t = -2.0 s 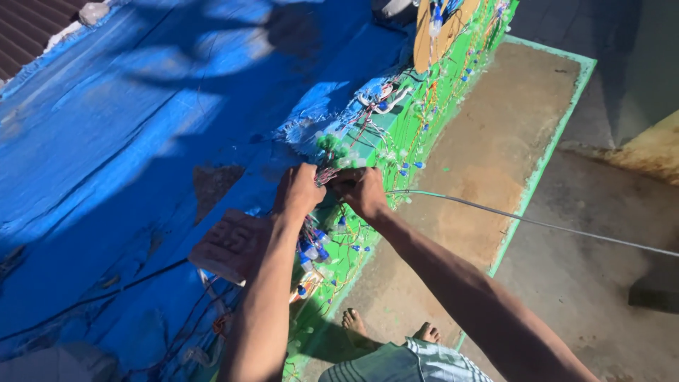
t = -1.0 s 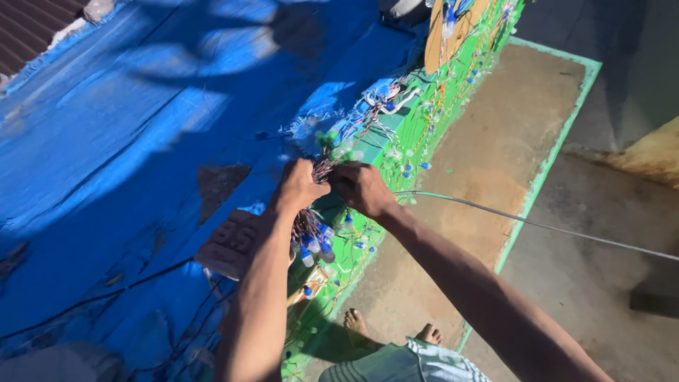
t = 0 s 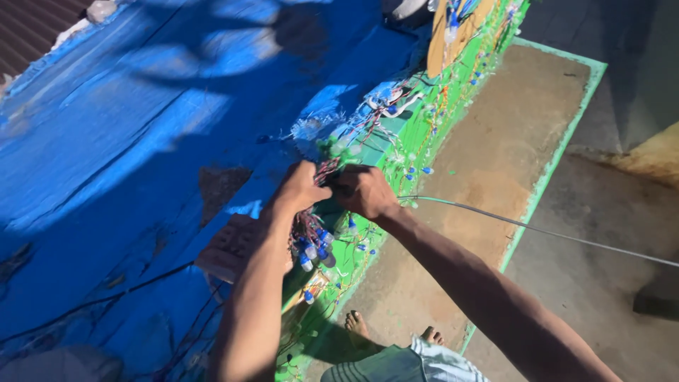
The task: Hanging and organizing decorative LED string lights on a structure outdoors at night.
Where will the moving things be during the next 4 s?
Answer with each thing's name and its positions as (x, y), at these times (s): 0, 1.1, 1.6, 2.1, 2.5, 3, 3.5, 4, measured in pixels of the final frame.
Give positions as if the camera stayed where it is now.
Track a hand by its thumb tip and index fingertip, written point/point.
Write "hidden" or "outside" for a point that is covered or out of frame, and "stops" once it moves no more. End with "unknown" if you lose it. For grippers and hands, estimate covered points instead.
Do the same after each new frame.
bundle of green and blue LED string lights: (316, 202) (314, 194) (317, 198) (315, 198) (310, 192) (311, 199) (306, 188) (300, 189)
left hand: (325, 190)/(309, 173) (325, 181)/(313, 174) (330, 185)/(320, 167) (326, 185)/(309, 176) (322, 179)/(305, 169) (325, 184)/(309, 178) (313, 171)/(302, 174) (314, 170)/(300, 167)
right hand: (337, 193)/(333, 184) (343, 188)/(348, 189) (344, 186)/(343, 183) (340, 187)/(339, 176) (338, 189)/(339, 181) (339, 194)/(335, 182) (340, 189)/(340, 181) (331, 188)/(331, 183)

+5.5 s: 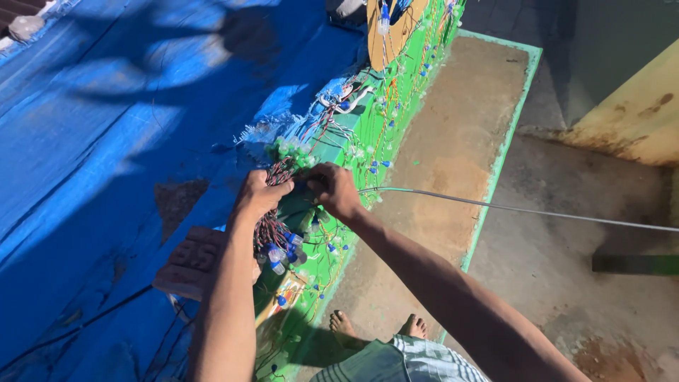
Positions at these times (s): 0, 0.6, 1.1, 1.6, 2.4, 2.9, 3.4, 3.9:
bundle of green and blue LED string lights: (276, 204) (273, 196) (282, 193) (278, 194) (266, 186) (267, 186) (270, 195) (268, 199)
left hand: (291, 185)/(283, 184) (281, 180)/(273, 177) (292, 176)/(282, 180) (291, 175)/(286, 174) (274, 177)/(277, 174) (270, 174)/(278, 170) (283, 174)/(286, 173) (273, 184)/(263, 191)
right hand: (311, 185)/(306, 175) (304, 189)/(300, 181) (321, 170)/(321, 161) (330, 172)/(328, 167) (302, 185)/(297, 191) (307, 183)/(295, 187) (281, 189)/(286, 185) (332, 166)/(323, 165)

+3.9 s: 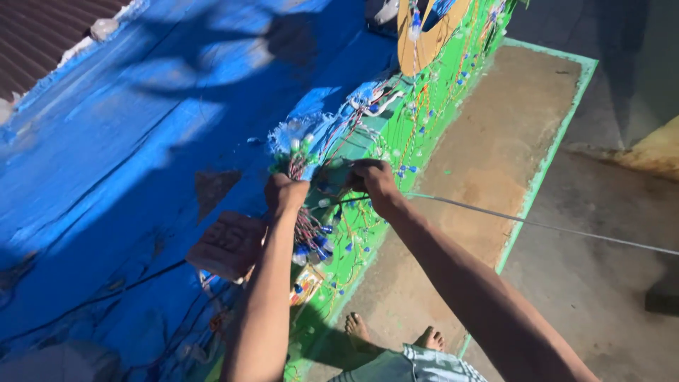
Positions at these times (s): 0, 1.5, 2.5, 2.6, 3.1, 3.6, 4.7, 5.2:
bundle of green and blue LED string lights: (298, 198) (310, 200) (298, 198) (297, 197) (312, 191) (309, 193) (227, 318) (214, 301)
left hand: (304, 184)/(294, 191) (328, 189)/(301, 187) (303, 181)/(287, 187) (298, 180)/(288, 185) (322, 167)/(316, 168) (319, 166)/(318, 173) (189, 275)/(231, 305) (180, 273)/(231, 297)
right hand: (362, 169)/(353, 167) (353, 168)/(349, 170) (346, 165)/(340, 174) (365, 180)/(362, 190) (405, 137)/(399, 144) (420, 127)/(416, 126) (413, 181)/(412, 183) (405, 193)/(397, 193)

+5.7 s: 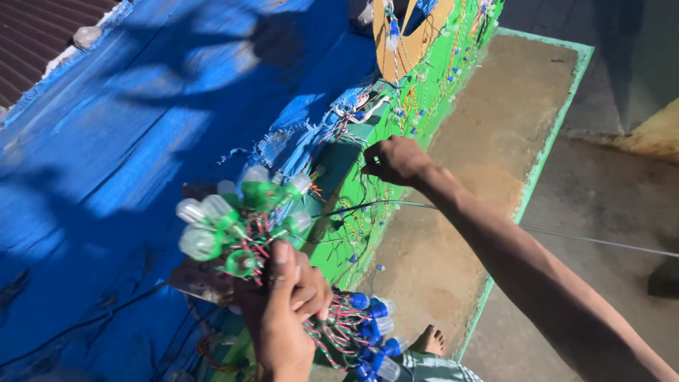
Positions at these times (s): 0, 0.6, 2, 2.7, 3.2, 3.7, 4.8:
bundle of green and blue LED string lights: (284, 281) (300, 296) (404, 285) (402, 218) (385, 202) (380, 203) (249, 96)
left hand: (282, 247)/(289, 289) (299, 272)/(303, 306) (405, 266)/(386, 257) (386, 201)/(382, 202) (404, 200)/(379, 193) (392, 196)/(391, 201) (227, 72)/(243, 92)
right hand: (366, 170)/(376, 169) (375, 166)/(360, 161) (409, 283)/(398, 267) (396, 213)/(394, 208) (383, 206)/(372, 194) (378, 212)/(375, 209) (461, 287)/(447, 279)

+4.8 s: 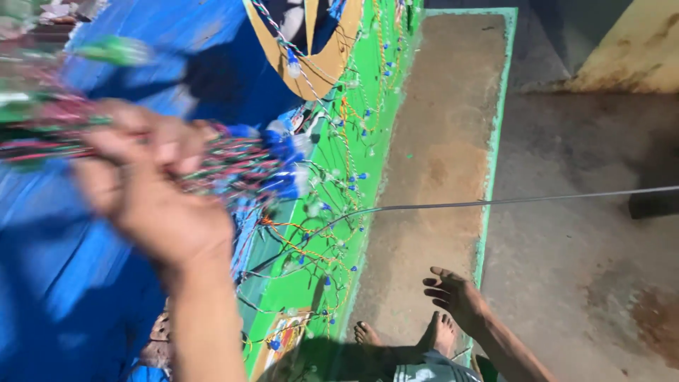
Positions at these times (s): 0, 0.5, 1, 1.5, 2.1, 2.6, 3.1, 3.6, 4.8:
bundle of green and blue LED string lights: (154, 146) (229, 171) (141, 162) (278, 173) (319, 173) (310, 164) (60, 163) (128, 144) (252, 149)
left hand: (119, 129)/(149, 142) (203, 145)/(222, 152) (127, 141)/(141, 147) (286, 149)/(286, 151) (307, 160)/(322, 144) (315, 158)/(314, 152) outside/(23, 125) outside/(66, 129) (244, 108)/(248, 127)
right hand: (444, 275)/(430, 269) (337, 240)/(331, 213) (366, 283)/(350, 242) (332, 159)/(335, 125) (320, 141)/(322, 129) (312, 141)/(314, 116) (319, 220)/(311, 211) (311, 252)/(305, 248) (415, 328)/(400, 293)

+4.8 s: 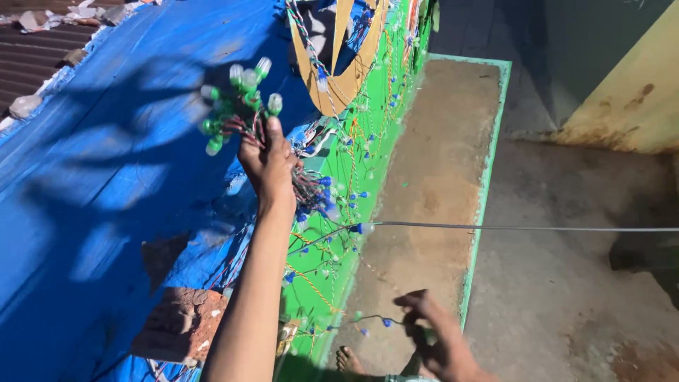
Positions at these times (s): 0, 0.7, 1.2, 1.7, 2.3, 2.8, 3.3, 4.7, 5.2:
bundle of green and blue LED string lights: (276, 154) (328, 159) (301, 141) (290, 172) (372, 197) (362, 194) (318, 191) (358, 215) (361, 223)
left hand: (274, 117)/(274, 134) (329, 127)/(330, 147) (298, 96)/(303, 124) (295, 147)/(296, 163) (399, 193)/(393, 183) (382, 184)/(385, 180) (324, 178)/(332, 175) (361, 205)/(364, 199) (371, 209)/(368, 211)
right hand: (414, 335)/(401, 299) (395, 273)/(395, 252) (376, 290)/(362, 272) (423, 244)/(419, 229) (377, 155)/(399, 177) (364, 163)/(389, 134) (374, 208)/(384, 215) (373, 169)/(376, 182) (366, 166)/(365, 166)

